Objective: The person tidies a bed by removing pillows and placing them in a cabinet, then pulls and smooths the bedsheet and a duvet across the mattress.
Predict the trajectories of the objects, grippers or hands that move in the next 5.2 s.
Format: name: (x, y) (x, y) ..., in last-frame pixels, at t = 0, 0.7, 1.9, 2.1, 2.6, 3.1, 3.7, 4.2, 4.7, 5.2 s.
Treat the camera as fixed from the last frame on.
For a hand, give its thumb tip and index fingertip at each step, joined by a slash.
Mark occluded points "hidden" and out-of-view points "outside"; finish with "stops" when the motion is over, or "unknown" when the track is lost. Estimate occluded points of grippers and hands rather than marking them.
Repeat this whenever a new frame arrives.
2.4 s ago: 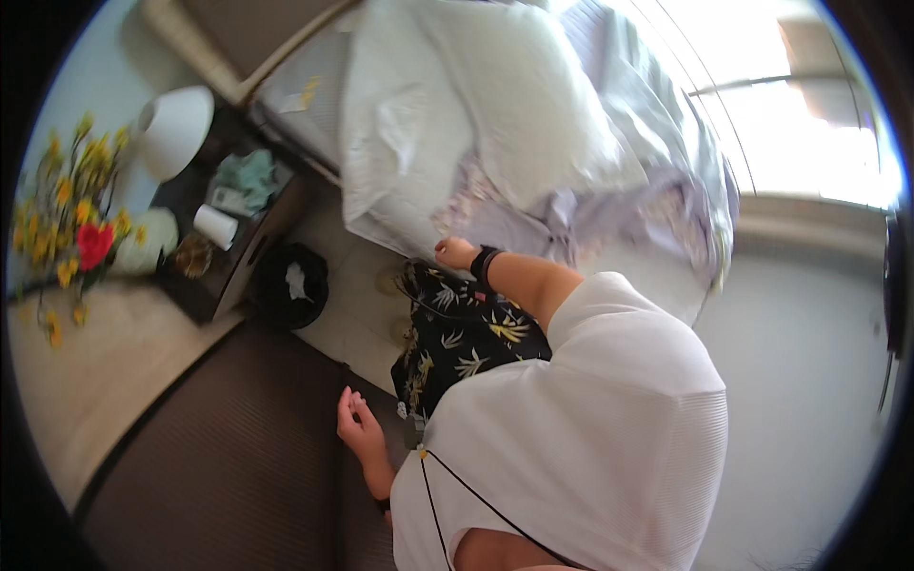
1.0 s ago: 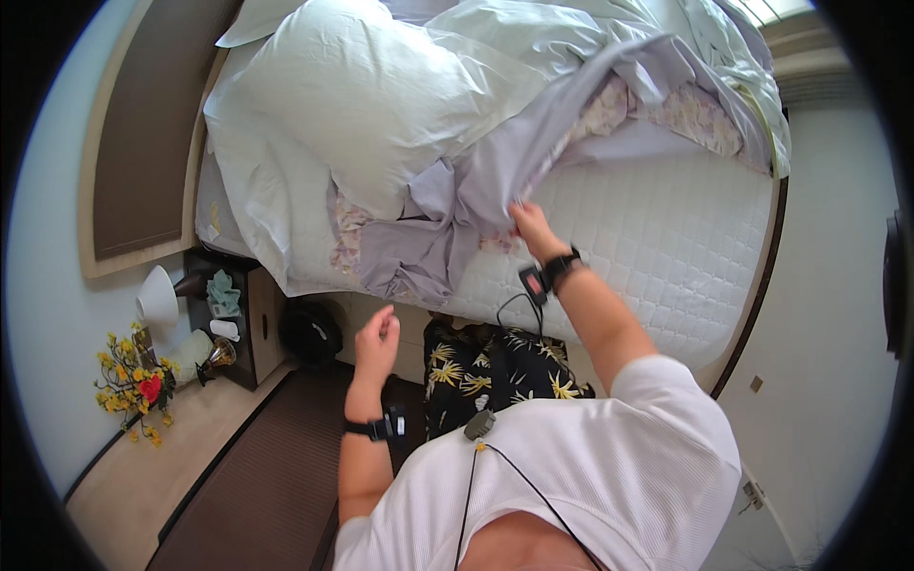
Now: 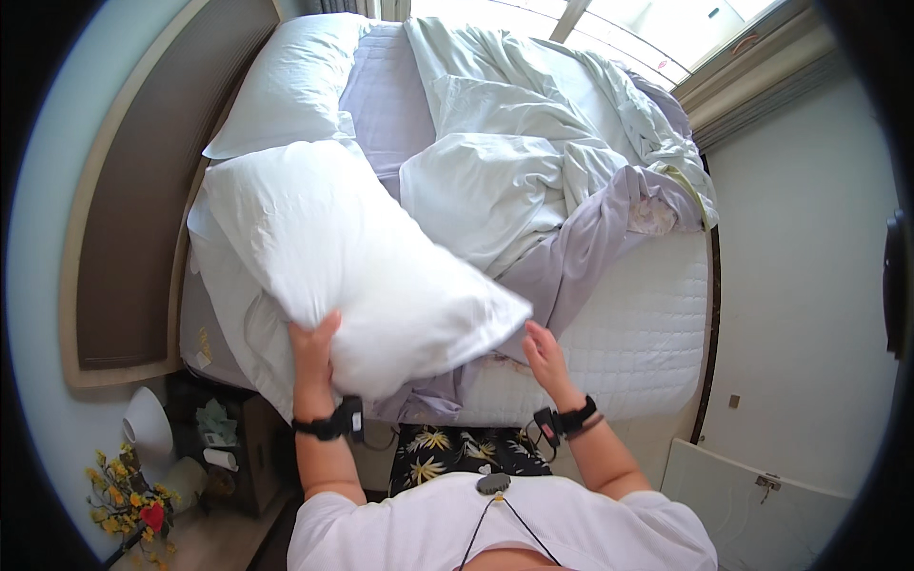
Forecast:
white pillow: (350, 264) (527, 307) (644, 364) stops
light wood wardrobe door: hidden hidden outside outside outside outside (713, 550) (742, 479) (730, 459) (763, 469)
left hand: (336, 315)/(321, 295) (547, 503)/(554, 487) (468, 384)/(468, 378) (507, 390)/(508, 385) (565, 401)/(567, 398) (597, 422)/(598, 420) (647, 527)/(668, 525) (718, 468)/(729, 457) (743, 444)/(753, 427) (709, 434)/(724, 410)
right hand: (525, 343)/(529, 324) (584, 381)/(549, 378) (597, 413)/(596, 406) (642, 457)/(643, 451) outside outside (690, 537)/(690, 538) (669, 486)/(673, 483) (631, 504)/(638, 500) (633, 497)/(640, 490)

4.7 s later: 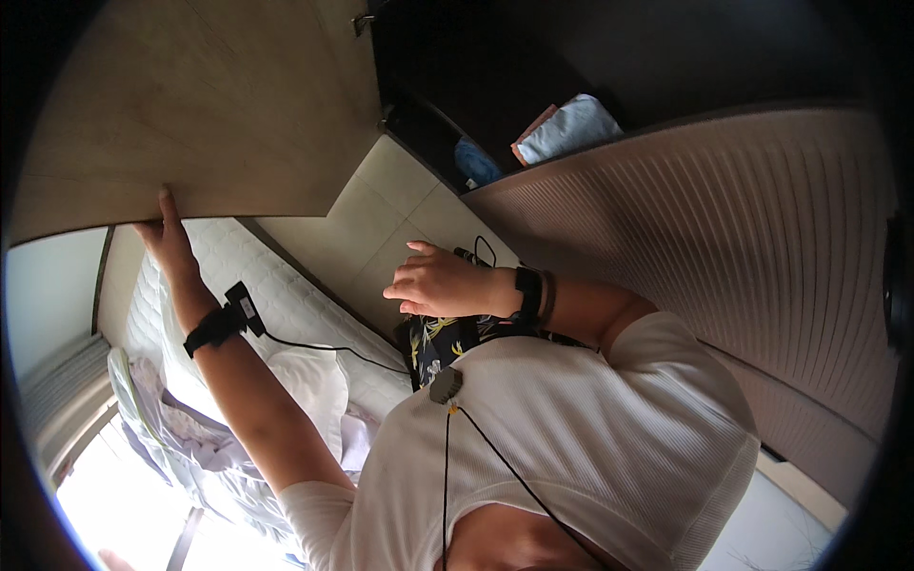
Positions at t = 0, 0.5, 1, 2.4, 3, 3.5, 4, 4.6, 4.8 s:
white pillow: (286, 385) (286, 385) (251, 380) (278, 493) (425, 66) outside (561, 31) hidden hidden
light wood wardrobe door: (207, 114) (167, 32) stops
left hand: (166, 186)/(141, 188) (221, 242)/(185, 253) (307, 399)/(332, 386) (304, 554)/(289, 549) (332, 262)/(360, 249) (434, 144)/(438, 145) (331, 232)/(336, 229) (335, 392)/(336, 384) (380, 451)/(380, 444)
right hand: (407, 310)/(392, 297) (396, 318)/(379, 311) (390, 336)/(376, 328) (290, 372)/(289, 368) (472, 43)/(467, 50) (598, 42)/(594, 46) (553, 85)/(550, 86) (273, 216)/(276, 218) (254, 321)/(259, 320)

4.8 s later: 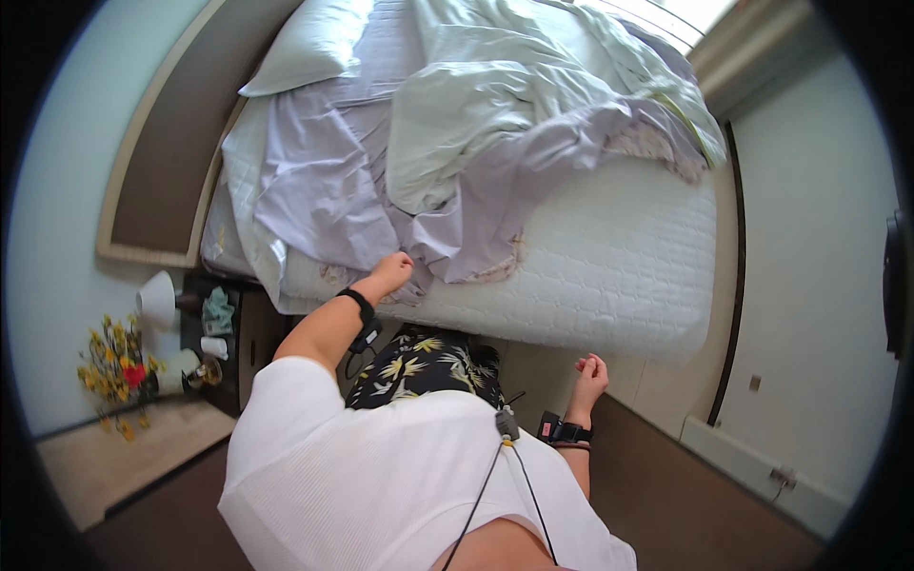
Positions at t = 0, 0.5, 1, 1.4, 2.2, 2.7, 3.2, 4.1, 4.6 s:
white pillow: (311, 43) (311, 43) (311, 43) (308, 39) (307, 111) (320, 143) (324, 128) outside outside
left hand: (410, 268)/(412, 269) (300, 149)/(304, 148) (317, 90)/(321, 96) (336, 71)/(341, 79) (328, 209)/(328, 218) (273, 191)/(292, 198) (308, 188)/(327, 188) (568, 488)/(585, 487) (551, 562)/(559, 561)
right hand: (593, 360)/(589, 356) (477, 208)/(494, 186) (420, 185)/(439, 152) (428, 186)/(441, 156) (425, 144)/(426, 151) (355, 156)/(365, 156) (339, 236)/(347, 227) outside (470, 537)/(465, 547)

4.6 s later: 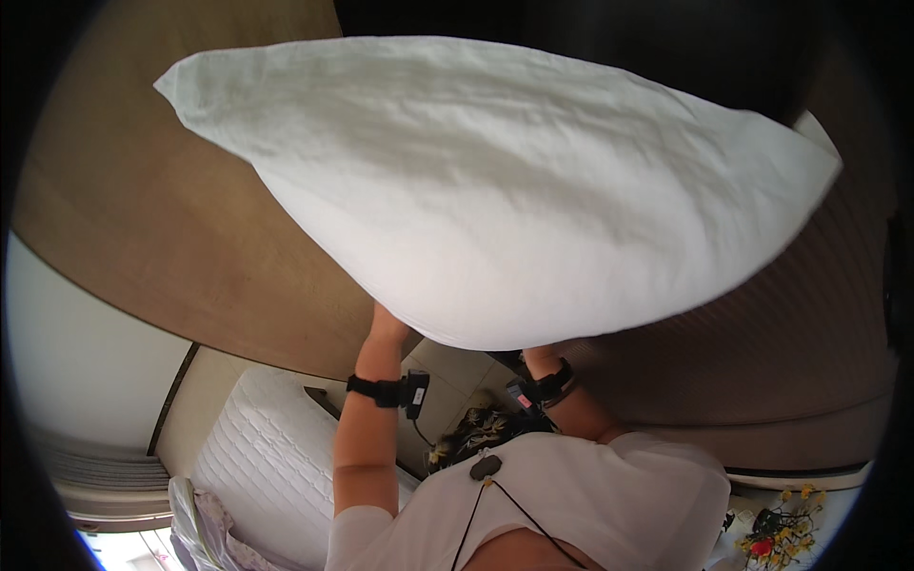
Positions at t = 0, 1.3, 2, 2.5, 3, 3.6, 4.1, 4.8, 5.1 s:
white pillow: (493, 186) (582, 244) (586, 265) (586, 265) (586, 265) hidden hidden hidden hidden
light wood wardrobe door: (171, 214) (171, 214) (326, 384) (345, 420) (427, 447) (527, 375) (514, 358) (514, 358) hidden
left hand: (418, 276)/(412, 255) (482, 359)/(481, 347) (250, 404)/(220, 401) (283, 432)/(271, 423) (446, 508)/(434, 497) (559, 455)/(549, 451) (586, 435)/(574, 421) outside outside
right hand: (521, 310)/(533, 290) (548, 297)/(584, 293) (431, 434)/(424, 426) (452, 522)/(446, 516) (457, 547)/(451, 541) (502, 535)/(496, 527) (517, 519)/(514, 514) outside unknown

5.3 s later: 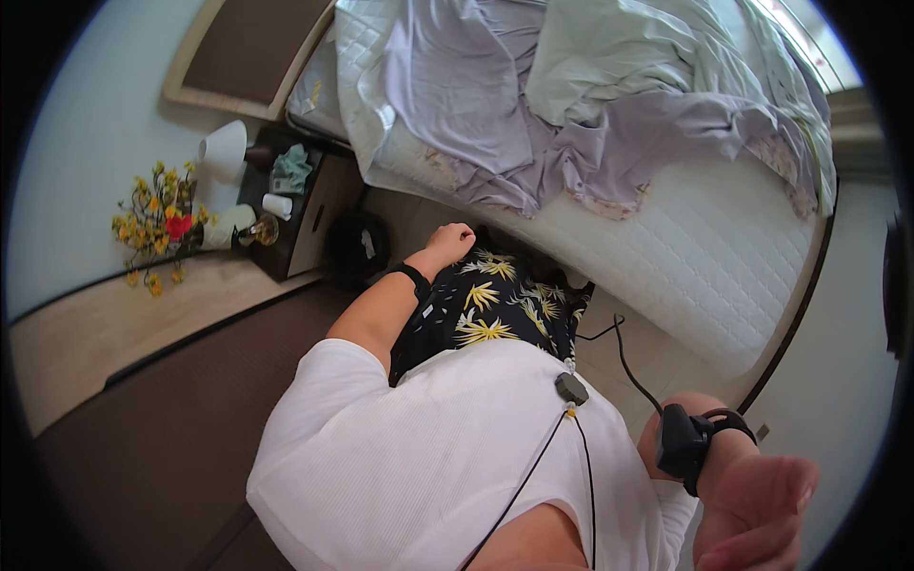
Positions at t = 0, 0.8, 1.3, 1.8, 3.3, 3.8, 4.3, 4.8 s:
white quilted mattress pad: (657, 250) (421, 109) (395, 137) (383, 134) (411, 126) (376, 98) (362, 81) (361, 92)
left hand: (470, 237)/(468, 235) (400, 121)/(386, 131) (305, 123)/(302, 121) (289, 154)/(283, 147) (320, 151)/(338, 143) (298, 119)/(285, 122) (287, 126)/(285, 131) (291, 134)/(293, 141)
right hand: outside (478, 160)/(482, 156) (439, 142)/(446, 142) (435, 142)/(442, 143) (429, 159)/(437, 162) (434, 148)/(441, 151) (410, 168)/(426, 147) (413, 151)/(419, 151)

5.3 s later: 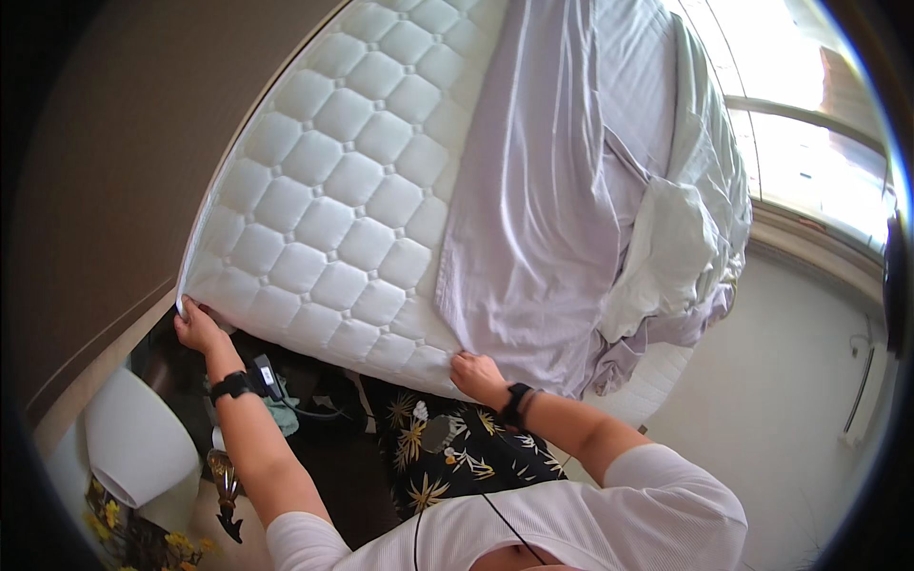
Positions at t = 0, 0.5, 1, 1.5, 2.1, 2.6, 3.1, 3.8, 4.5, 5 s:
lavender bedsheet with floral underside: (543, 214) (543, 214) (533, 221) (481, 185) (463, 229) (437, 277) (497, 153) (480, 252) (569, 233) (517, 305)
white quilted mattress pad: (343, 207) (663, 394) stops
left hand: (184, 297)/(186, 300) (385, 308)/(376, 306) (278, 377)/(256, 334) (196, 306)/(192, 321) (200, 333)/(204, 316) (176, 387)/(169, 392) (219, 271)/(218, 258) (174, 399)/(171, 386) (131, 235)/(148, 182) (161, 355)/(155, 332)
right hand: (454, 372)/(459, 371) (487, 347)/(495, 328) (432, 432)/(432, 426) (489, 340)/(490, 339) (536, 318)/(532, 328) (499, 382)/(502, 364) (595, 284)/(589, 281) (564, 309)/(562, 302) (744, 276)/(735, 275) (648, 394)/(648, 396)

